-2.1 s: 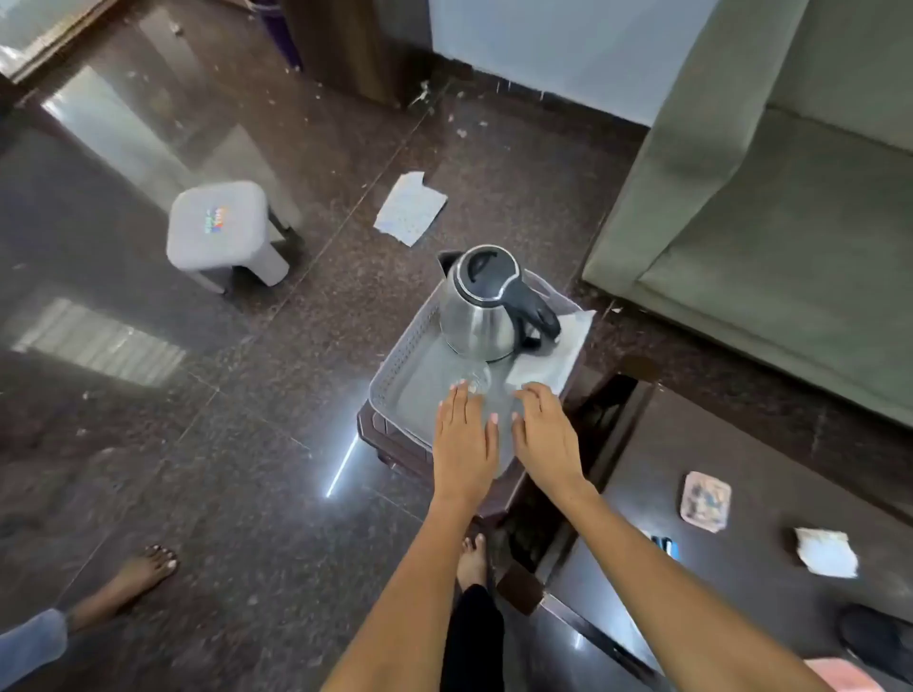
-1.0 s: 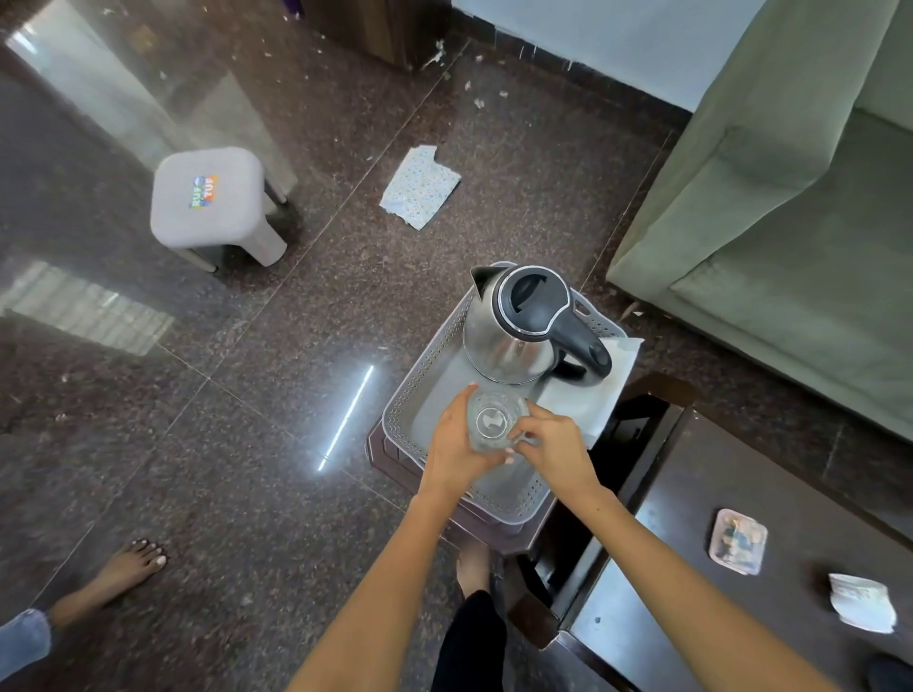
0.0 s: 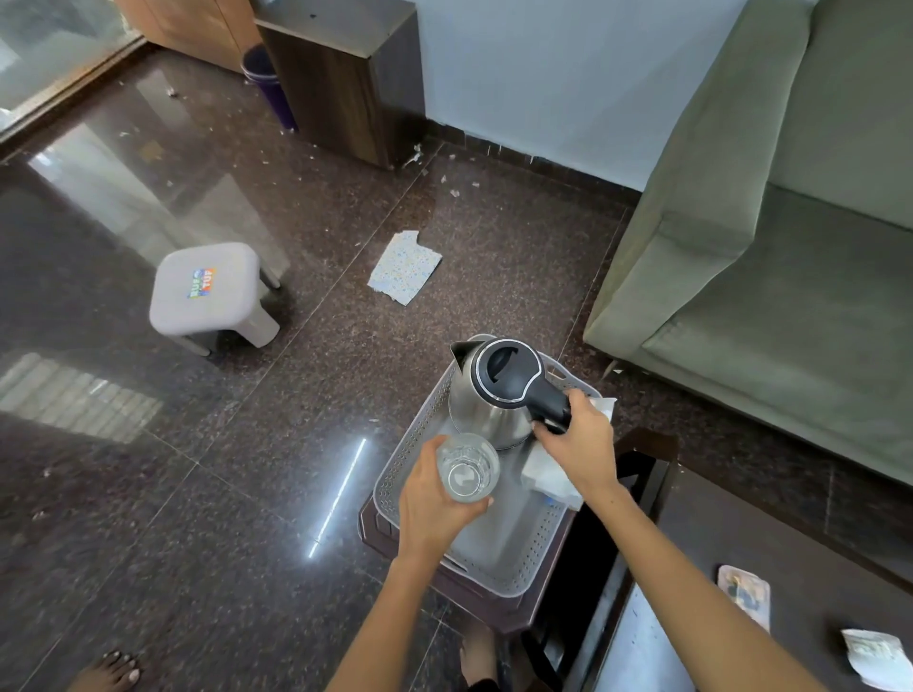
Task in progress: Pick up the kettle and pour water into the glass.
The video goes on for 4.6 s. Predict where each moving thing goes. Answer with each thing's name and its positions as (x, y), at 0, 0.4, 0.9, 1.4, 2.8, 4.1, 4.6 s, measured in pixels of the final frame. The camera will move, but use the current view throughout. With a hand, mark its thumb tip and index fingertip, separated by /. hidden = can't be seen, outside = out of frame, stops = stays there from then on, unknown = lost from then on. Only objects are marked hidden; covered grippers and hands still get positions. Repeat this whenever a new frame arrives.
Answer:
steel kettle with black handle: (499, 391) (496, 391) (504, 408) (801, 644) outside outside outside
clear drinking glass: (468, 468) (456, 466) (456, 497) (627, 677) outside stops
left hand: (498, 502)/(453, 444) (486, 501)/(443, 445) (486, 535)/(440, 469) outside/(611, 633) outside outside outside
right hand: (537, 426)/(556, 414) (526, 423)/(562, 432) (555, 449)/(601, 462) outside outside outside outside

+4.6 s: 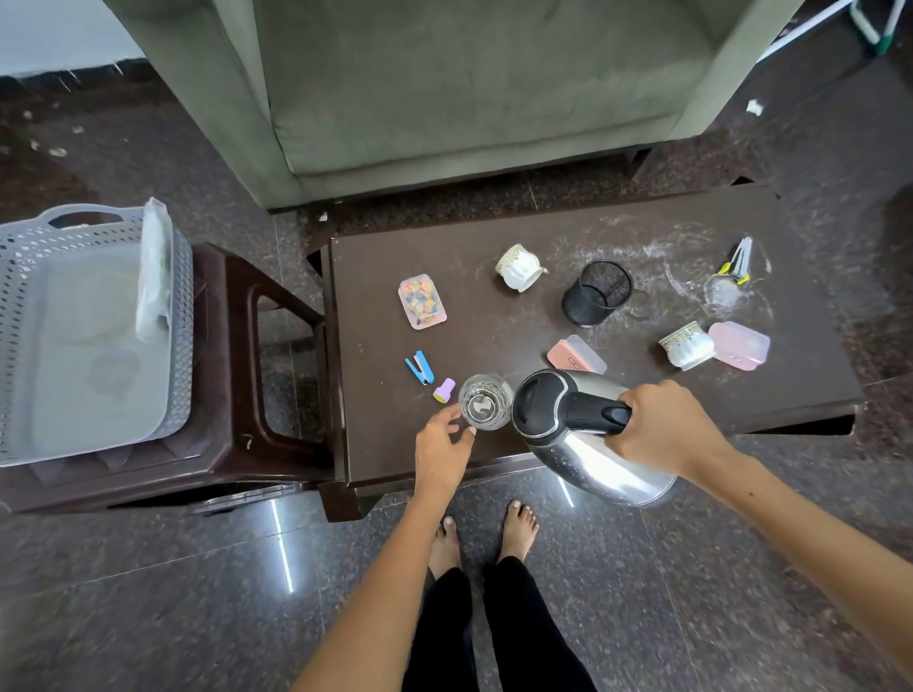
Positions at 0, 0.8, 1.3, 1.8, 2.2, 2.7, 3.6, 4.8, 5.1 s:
right hand: (620, 435)/(646, 431) (606, 421)/(630, 414) (601, 418)/(623, 409) (597, 413)/(614, 404) (593, 412)/(613, 401) (584, 406)/(603, 393) (586, 397)/(595, 376) (616, 432)/(643, 430) (637, 458)/(675, 449)

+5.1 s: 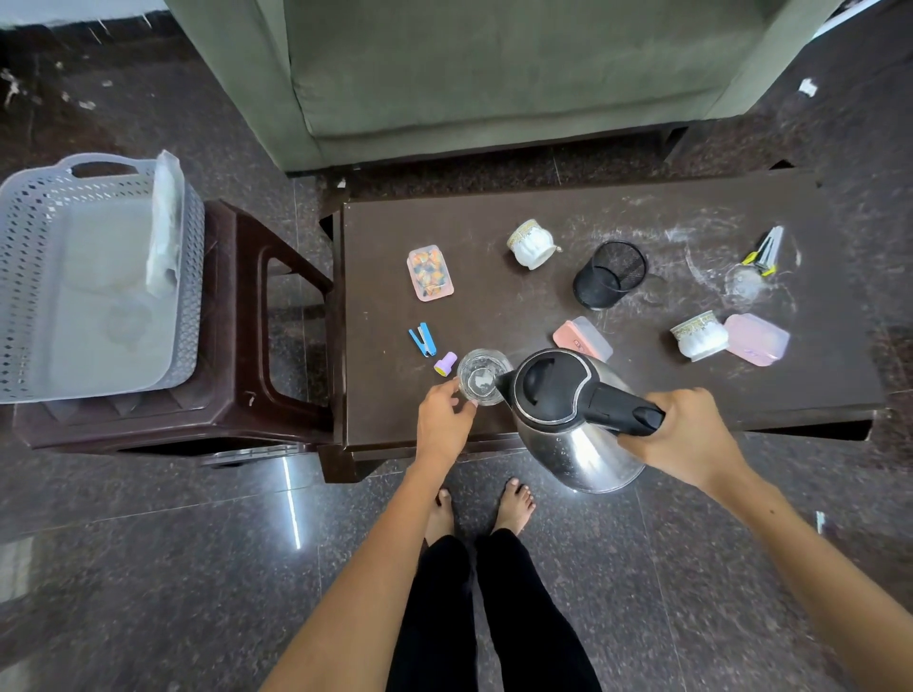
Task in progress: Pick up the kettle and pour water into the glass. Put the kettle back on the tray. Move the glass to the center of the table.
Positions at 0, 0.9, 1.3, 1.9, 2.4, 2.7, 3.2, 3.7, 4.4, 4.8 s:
steel kettle with black handle: (571, 417) (380, 321) (124, 240) (76, 211) (85, 217) (95, 227) (99, 230) (83, 233) stops
left hand: (475, 401)/(468, 382) (232, 329)/(262, 268) outside outside outside outside outside (38, 285)/(34, 250) (446, 389)/(452, 374) (453, 381)/(455, 366)
right hand: (629, 443)/(666, 436) (443, 343)/(506, 329) (41, 214)/(47, 190) (4, 182)/(13, 171) outside/(55, 189) (38, 192)/(70, 193) (59, 202)/(75, 195) (176, 205)/(178, 183) (482, 401)/(510, 355) (477, 410)/(477, 350)

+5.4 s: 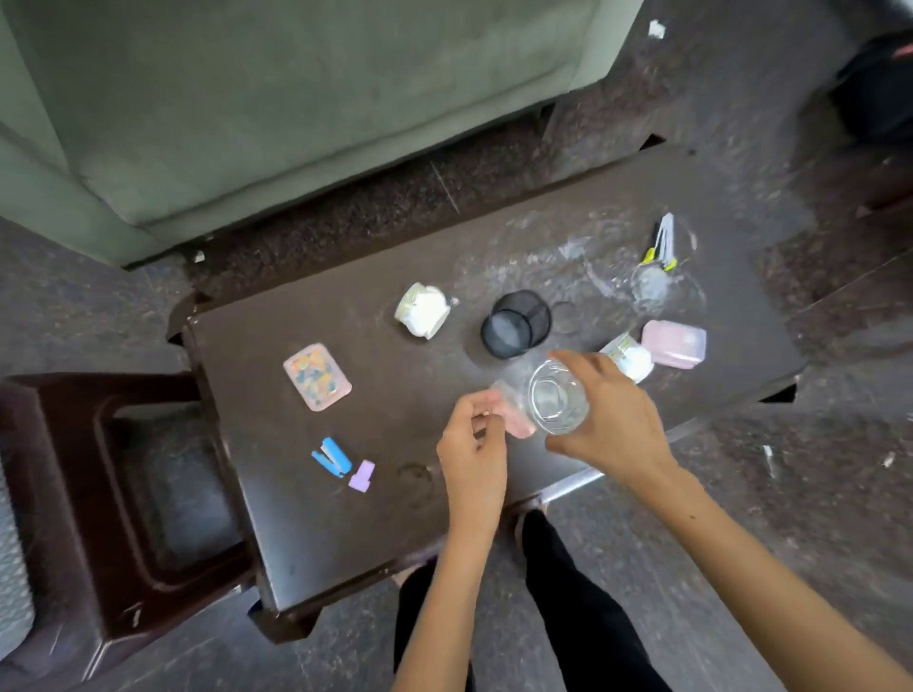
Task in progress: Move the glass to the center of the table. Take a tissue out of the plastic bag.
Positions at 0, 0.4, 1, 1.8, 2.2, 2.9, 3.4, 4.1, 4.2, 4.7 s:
clear drinking glass: (553, 397) (609, 310) (578, 305) stops
clear plastic bag with blue zipper: outside outside outside outside outside outside outside (402, 431) (416, 441) (422, 539)
left hand: (492, 417)/(501, 396) (545, 341)/(551, 330) (550, 330)/(552, 322) (531, 330)/(534, 316) (320, 399)/(321, 383) outside (1, 555)/(5, 536) (427, 511)/(402, 513) (424, 514)/(420, 511) (433, 515)/(439, 511)
right hand: (549, 440)/(552, 355) (609, 347)/(610, 275) (580, 340)/(572, 277) (579, 312)/(570, 256) (360, 368)/(350, 334) outside outside (407, 447)/(423, 463) (424, 451)/(436, 468) (481, 531)/(442, 531)

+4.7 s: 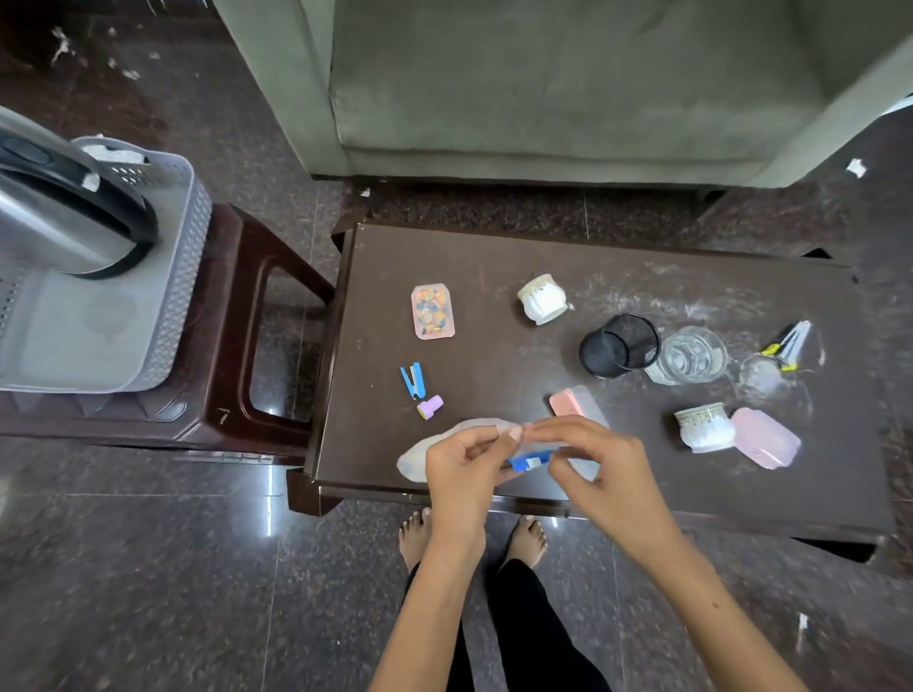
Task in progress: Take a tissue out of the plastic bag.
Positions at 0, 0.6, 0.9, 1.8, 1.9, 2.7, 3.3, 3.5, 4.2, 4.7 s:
clear plastic bag with blue zipper: (492, 451) (520, 460) (525, 450) (527, 443) (524, 439) (520, 415) (527, 430) (517, 428) (522, 425) (535, 436)
left hand: (514, 433)/(518, 434) (520, 434)/(525, 439) (502, 429)/(503, 435) (484, 439)/(504, 439) (480, 431)/(507, 436) (463, 441)/(504, 376) (463, 454)/(513, 388) (449, 454)/(500, 386) (456, 456)/(507, 390) (464, 461)/(517, 397)
right hand: (553, 460)/(523, 443) (530, 452)/(523, 446) (556, 444)/(550, 440) (567, 416)/(558, 408) (572, 413)/(562, 406) (545, 485)/(544, 484) (529, 442)/(514, 430) (532, 437)/(511, 433) (537, 428)/(518, 420) (526, 459)/(513, 449)

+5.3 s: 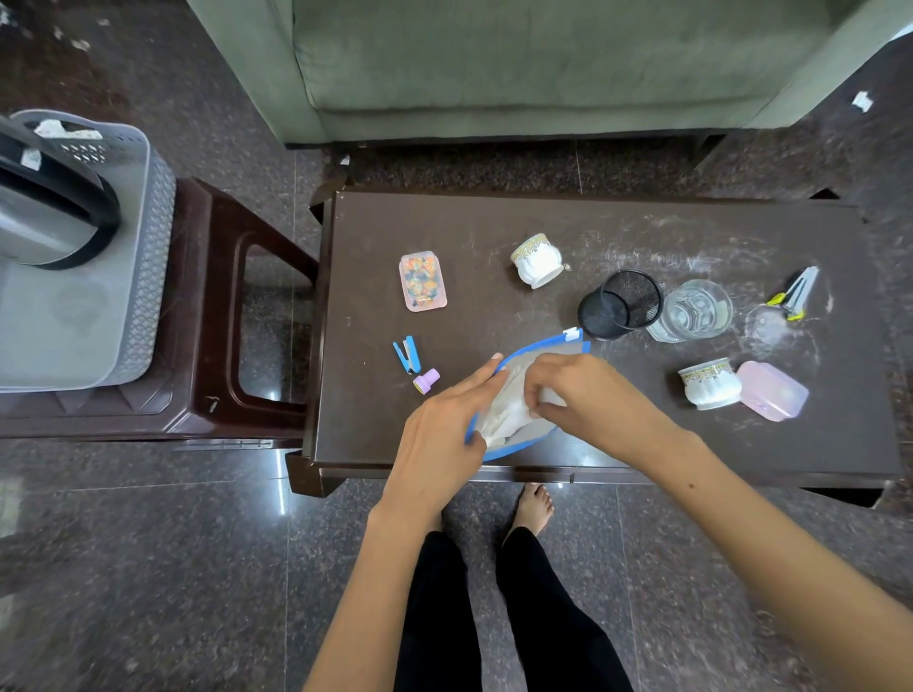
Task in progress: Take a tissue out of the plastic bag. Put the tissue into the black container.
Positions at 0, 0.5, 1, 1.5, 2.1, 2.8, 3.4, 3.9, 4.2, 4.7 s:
clear plastic bag with blue zipper: (522, 398) (518, 386) (520, 351) (513, 390) (514, 411) (484, 393) (414, 333) stops
white paper tissue: (516, 399) (571, 340) (557, 315) (518, 353) (496, 357) (535, 345) (506, 285) (502, 364) (507, 384) (510, 390)
left hand: (462, 437)/(512, 362) (477, 417)/(502, 344) (514, 401)/(516, 328) (481, 364)/(476, 335) (502, 387)/(505, 374) (382, 377)/(379, 367) (431, 305)/(432, 301) (485, 341)/(519, 358) (491, 356)/(518, 364) (502, 384)/(473, 358)
right hand: (534, 406)/(526, 394) (598, 342)/(608, 326) (519, 308)/(530, 326) (537, 372)/(530, 377) (499, 378)/(504, 383) (538, 359)/(541, 366) (529, 297)/(514, 283) (494, 376)/(525, 334) (507, 383)/(508, 359) (526, 382)/(550, 347)

